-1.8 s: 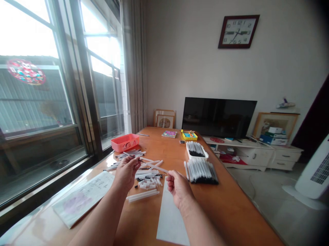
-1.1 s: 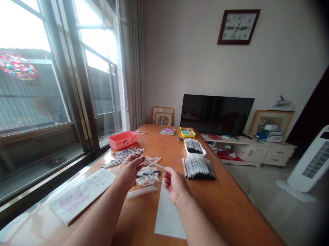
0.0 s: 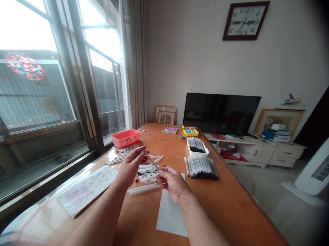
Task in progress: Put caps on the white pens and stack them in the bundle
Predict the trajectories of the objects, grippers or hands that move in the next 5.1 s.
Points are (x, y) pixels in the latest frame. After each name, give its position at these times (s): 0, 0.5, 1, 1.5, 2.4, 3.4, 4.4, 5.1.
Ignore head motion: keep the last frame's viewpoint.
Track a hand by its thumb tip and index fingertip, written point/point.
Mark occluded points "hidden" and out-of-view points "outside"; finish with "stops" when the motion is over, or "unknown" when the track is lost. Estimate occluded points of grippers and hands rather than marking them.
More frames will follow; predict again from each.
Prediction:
left hand: (146, 153)/(146, 148) (135, 181)/(136, 178) (143, 170)/(142, 168) (145, 161)/(144, 159) (146, 162)/(145, 160) (146, 161)/(146, 160) (145, 155)/(145, 161) (145, 157)/(146, 156)
right hand: (159, 171)/(160, 172) (171, 166)/(172, 165) (171, 165)/(172, 165) (170, 166)/(170, 167) (169, 166)/(169, 167) (168, 166)/(169, 165) (168, 162)/(168, 169) (171, 160)/(168, 166)

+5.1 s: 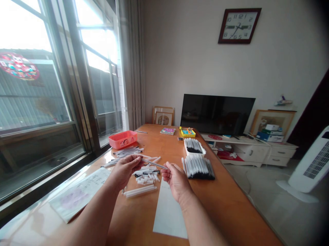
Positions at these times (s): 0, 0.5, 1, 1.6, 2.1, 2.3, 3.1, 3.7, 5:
white pen: (155, 164) (155, 166) (155, 167) (154, 166) (152, 166) (151, 167) (149, 170) (167, 165) (171, 164)
left hand: (142, 159)/(143, 157) (140, 158)/(142, 156) (141, 157)/(143, 157) (140, 156)/(145, 155) (141, 157)/(143, 156) (140, 157)/(142, 155) (142, 158)/(144, 158) (150, 171)/(151, 171) (149, 169)/(149, 171)
right hand: (167, 161)/(165, 167) (164, 162)/(161, 173) (161, 164)/(160, 175) (162, 163)/(161, 174) (158, 167)/(158, 177) (158, 166)/(157, 181) (152, 172)/(150, 182) (163, 166)/(164, 171) (167, 162)/(167, 167)

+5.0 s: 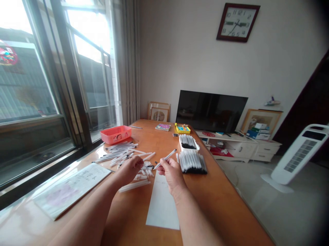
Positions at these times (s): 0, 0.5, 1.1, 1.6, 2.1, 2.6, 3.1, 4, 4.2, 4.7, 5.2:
white pen: (165, 159) (164, 159) (164, 159) (163, 159) (162, 158) (176, 153) (184, 160) (184, 160) hidden hidden hidden
translucent pen cap: hidden (150, 165) (152, 164) (153, 163) (152, 161) (166, 153) hidden hidden hidden hidden hidden
left hand: (143, 164)/(143, 166) (150, 165)/(148, 167) (152, 165)/(150, 168) (152, 164)/(151, 168) (150, 163)/(150, 165) (145, 156)/(145, 155) (141, 155)/(142, 156) (138, 155)/(140, 157) (136, 156)/(137, 157) (131, 168)/(136, 166) (143, 164)/(145, 166)
right hand: (161, 158)/(161, 162) (160, 157)/(161, 158) (159, 158)/(159, 159) (159, 158)/(159, 159) (162, 156)/(163, 159) (184, 152)/(185, 151) (181, 159)/(182, 159) (181, 166)/(181, 164) (177, 164)/(177, 164) (168, 165)/(168, 167) (157, 164)/(157, 164)

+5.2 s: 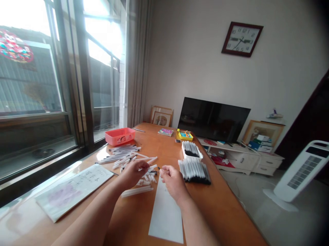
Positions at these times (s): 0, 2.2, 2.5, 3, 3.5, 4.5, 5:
white pen barrel: (150, 169) (162, 170) (161, 169) (164, 183) (155, 187) (159, 191) (154, 174)
thin ink refill: hidden (124, 168) (134, 153) (140, 153) (146, 157) (154, 161) hidden
left hand: (148, 169)/(149, 171) (129, 163)/(129, 162) (137, 160)/(134, 161) (144, 161)/(141, 161) (150, 162)/(146, 163) (156, 170)/(154, 172) (152, 165)/(151, 159)
right hand: (162, 170)/(162, 170) (174, 163)/(173, 167) (173, 162)/(173, 167) (165, 165)/(163, 165) (151, 180)/(155, 173) (153, 178)/(157, 171) (152, 178)/(154, 177)

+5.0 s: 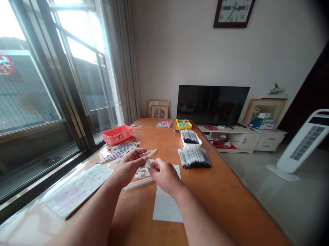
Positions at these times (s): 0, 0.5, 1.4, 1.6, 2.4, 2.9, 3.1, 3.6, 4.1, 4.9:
white pen barrel: (151, 166) (159, 166) (162, 164) stops
left hand: (147, 158)/(146, 152) (140, 158)/(138, 157) (140, 166)/(142, 165) (140, 166)/(143, 165) (141, 168)/(145, 167) (138, 167)/(141, 165) (139, 166)/(143, 163) (138, 167)/(141, 167) (134, 167)/(139, 166) unknown
right hand: (149, 169)/(152, 169) (157, 162)/(158, 164) (162, 159)/(162, 161) stops

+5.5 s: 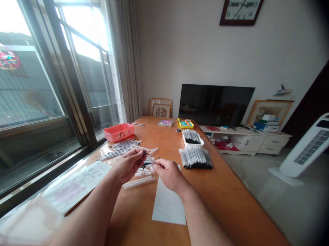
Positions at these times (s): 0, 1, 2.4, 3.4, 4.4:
white pen barrel: (152, 162) (153, 161) (149, 163) (151, 165) (154, 170)

